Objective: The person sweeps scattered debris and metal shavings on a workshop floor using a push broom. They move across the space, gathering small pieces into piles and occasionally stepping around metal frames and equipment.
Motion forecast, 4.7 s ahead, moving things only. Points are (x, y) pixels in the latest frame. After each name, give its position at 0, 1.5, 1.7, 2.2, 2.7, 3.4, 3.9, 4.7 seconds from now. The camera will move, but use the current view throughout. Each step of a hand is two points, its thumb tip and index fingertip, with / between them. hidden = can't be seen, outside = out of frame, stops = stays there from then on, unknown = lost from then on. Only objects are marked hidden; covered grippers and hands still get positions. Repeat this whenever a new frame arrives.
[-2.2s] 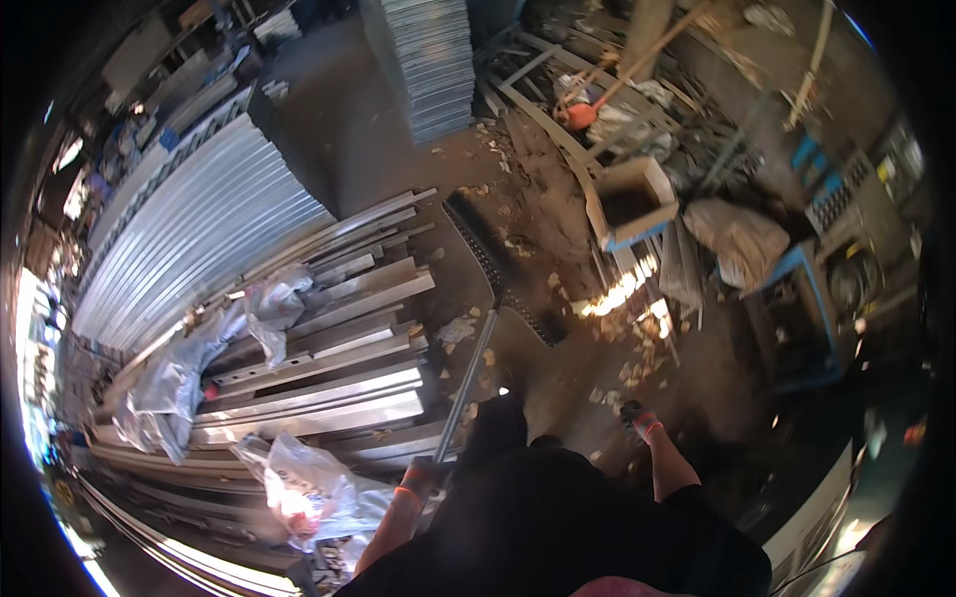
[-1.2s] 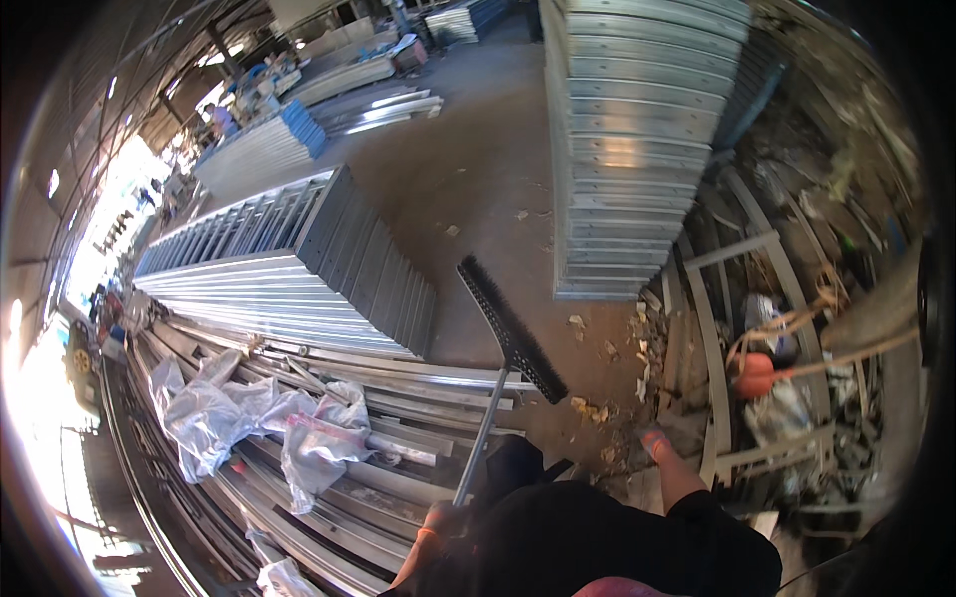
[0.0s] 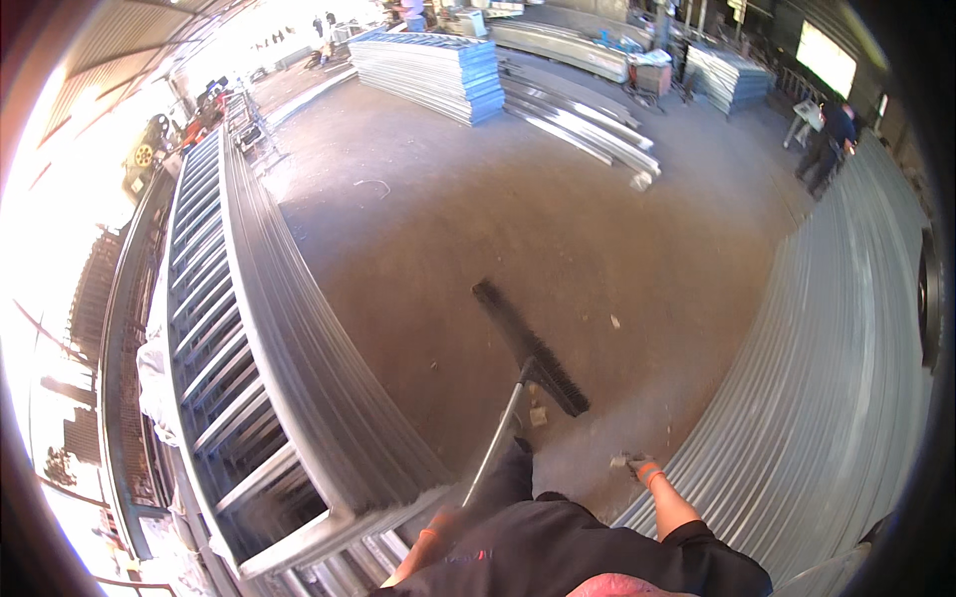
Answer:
black push broom with metal handle: (523, 381) (380, 103) (376, 99) (350, 86) (325, 80) (317, 79) (313, 73) (303, 65)
left hand: (469, 515)/(470, 513) (387, 131)/(388, 141) (376, 121)/(377, 130) (352, 101)/(353, 107) (327, 90)/(328, 95) (314, 88)/(315, 92) (304, 83)/(306, 84) (300, 72)/(299, 75)
right hand: (625, 464)/(626, 459) (473, 157)/(473, 161) (465, 151)/(466, 157) (395, 102)/(394, 104) (388, 105)/(389, 108) (338, 73)/(338, 74) (350, 83)/(352, 86) (322, 66)/(323, 66)

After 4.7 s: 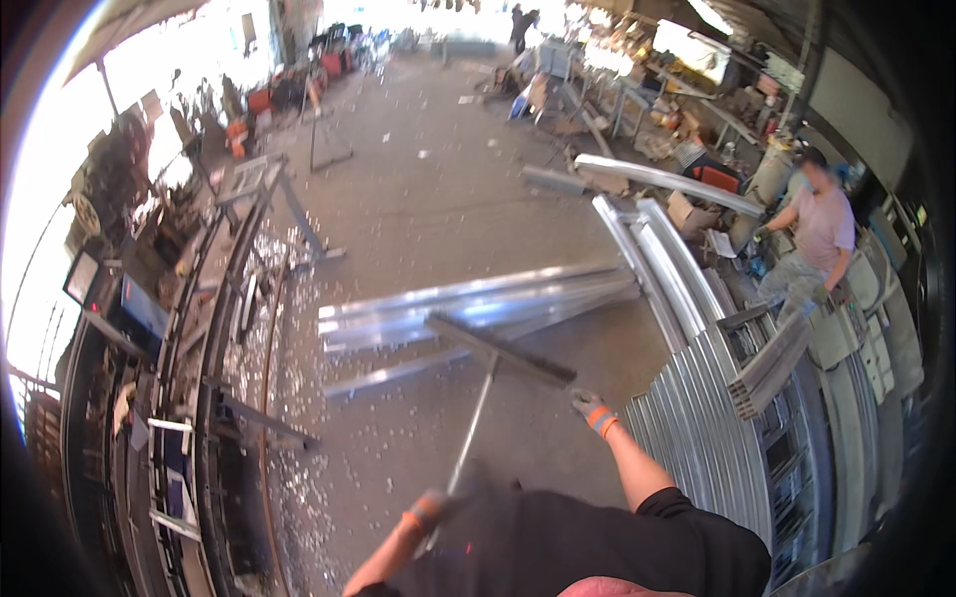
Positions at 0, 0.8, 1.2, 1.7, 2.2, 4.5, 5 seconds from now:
black push broom with metal handle: (491, 370) (433, 157) (401, 165) (372, 161) (389, 151) (439, 92) (423, 82)
left hand: (465, 502)/(456, 510) (415, 240)/(410, 246) (401, 218)/(399, 225) (381, 193)/(379, 201) (389, 162)/(382, 171) (397, 69)/(398, 72) (384, 62)/(383, 65)
right hand: (574, 400)/(574, 392) (537, 258)/(536, 255) (491, 208)/(491, 212) (419, 175)/(420, 181) (409, 170)/(411, 177) (412, 118)/(412, 121) (394, 102)/(398, 108)

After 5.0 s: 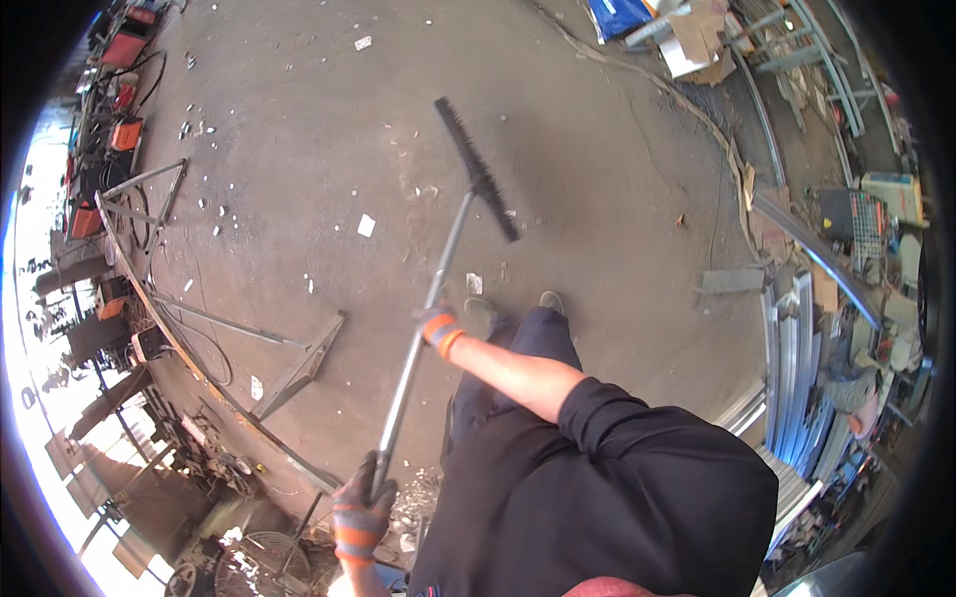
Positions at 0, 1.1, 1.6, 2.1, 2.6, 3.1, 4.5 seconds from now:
black push broom with metal handle: (471, 191) (482, 66) (501, 8) outside (439, 35) (442, 39) (520, 20)
thick sheathed welding cable: (642, 72) (642, 72) (642, 72) (642, 72) (642, 72) (569, 83) (639, 25)
left hand: (397, 482)/(377, 452) (467, 330)/(433, 305) (415, 80)/(403, 77) (302, 127)/(294, 118) (357, 72)/(343, 74) (423, 16)/(414, 19) (474, 29)/(456, 34)
right hand: (415, 310)/(431, 300) (439, 207)/(450, 205) (463, 94)/(463, 106) (361, 74)/(395, 73) (535, 29)/(545, 36) (556, 40)/(563, 37) outside

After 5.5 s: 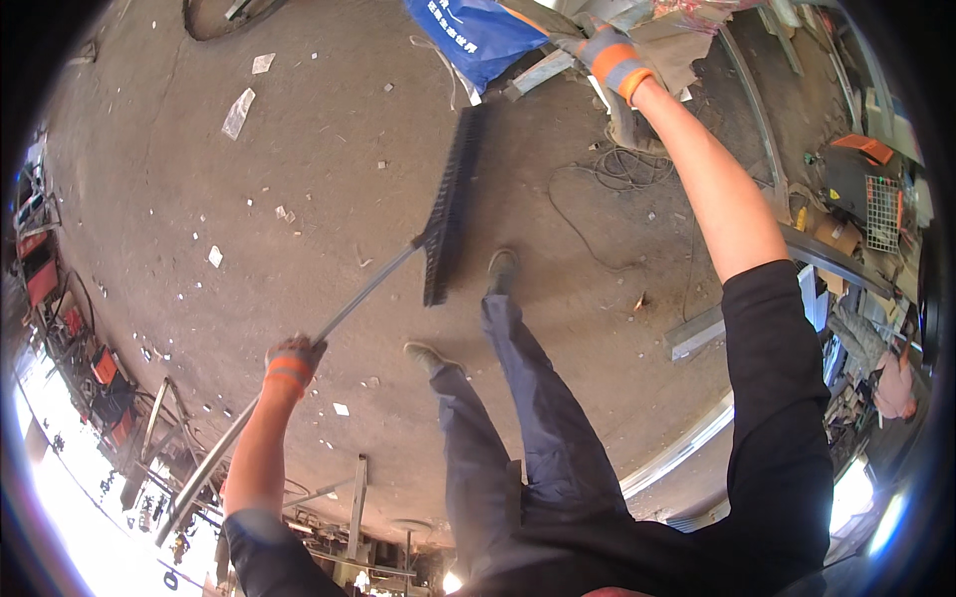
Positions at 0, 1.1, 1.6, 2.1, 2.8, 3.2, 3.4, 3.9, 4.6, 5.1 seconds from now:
black push broom with metal handle: (418, 242) (348, 142) (312, 168) (353, 117) (342, 142) (245, 249) (255, 236) (169, 116) (199, 311) (232, 272)
thick sheathed welding cable: (565, 30) (566, 37) (568, 49) (567, 43) (594, 41) (485, 129) (476, 196) stops
clear plastic wrapper: (239, 113) (239, 113) (239, 113) (239, 113) (239, 113) (239, 113) (239, 113) (239, 113) (164, 315) (118, 432)
left hand: (324, 343)/(304, 347) (291, 265)/(290, 285) (253, 321)/(257, 341) (301, 250)/(299, 271) (278, 277)/(274, 300) (249, 364)/(253, 389) (290, 397)/(291, 412) (208, 424)/(220, 402) (294, 543)/(293, 521) (258, 542)/(250, 510)
right hand: (551, 37)/(580, 17) (560, 52)/(588, 32) (552, 59)/(589, 41) (547, 43)/(574, 29) (584, 31)/(605, 21) (462, 149)/(472, 129) (361, 360)/(361, 351) (254, 178)/(263, 190) (282, 398)/(291, 389) (301, 310)/(304, 323)

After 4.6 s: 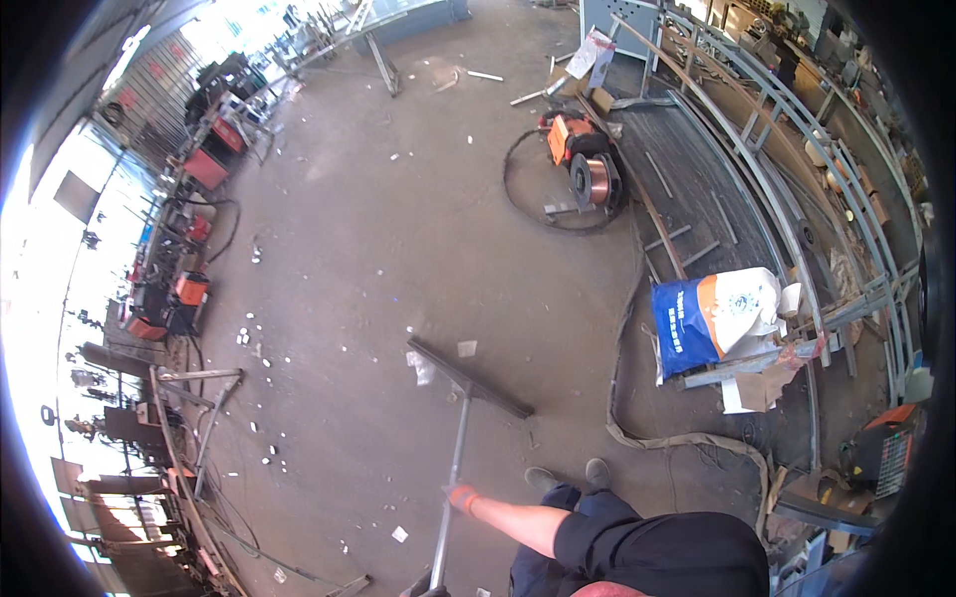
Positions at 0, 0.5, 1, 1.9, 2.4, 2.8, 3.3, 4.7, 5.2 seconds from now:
black push broom with metal handle: (468, 394) (565, 399) (375, 433) (452, 299) (415, 239) (403, 208) (389, 175) (424, 47) (447, 40)
clear plastic wrapper: (421, 367) (365, 397) (315, 397) stops
left hand: (440, 590)/(440, 576) (438, 570)/(441, 544) (275, 588)/(275, 572) (310, 454)/(320, 446) (297, 427)/(299, 418) (284, 312)/(292, 315) (259, 304)/(263, 305) (373, 73)/(372, 78) (390, 40)/(385, 48)
right hand: (441, 493)/(447, 492) (512, 448)/(506, 457) (349, 493)/(351, 501) (410, 387)/(422, 388) (378, 349)/(391, 359) (381, 289)/(382, 294) (346, 270)/(353, 275) (403, 106)/(405, 109) (407, 86)/(409, 90)

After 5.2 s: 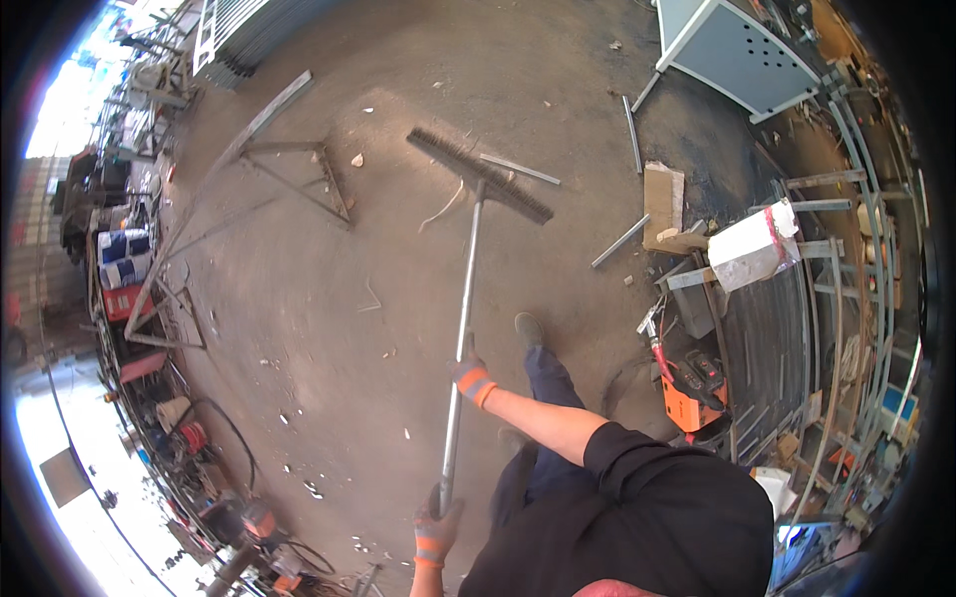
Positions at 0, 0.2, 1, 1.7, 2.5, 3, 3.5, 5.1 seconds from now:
black push broom with metal handle: (480, 196) (494, 158) (517, 11) outside (377, 139) (390, 195) (370, 191) (424, 396)
bent white strip: (445, 206) (445, 206) (445, 206) (431, 168) (412, 118) (390, 141) stops
left hand: (462, 495)/(442, 479) (466, 430)/(450, 415) (368, 224)/(362, 208) (516, 3)/(507, 13) (491, 315)/(488, 315) (551, 447)/(536, 454) (469, 355)/(461, 357) (489, 554)/(486, 543)
right hand: (448, 373)/(452, 374) (469, 303)/(469, 306) (469, 128)/(469, 137) (528, 24)/(528, 27) (442, 242)/(442, 223) (493, 347)/(497, 332) (453, 273)/(449, 270) (471, 427)/(472, 423)

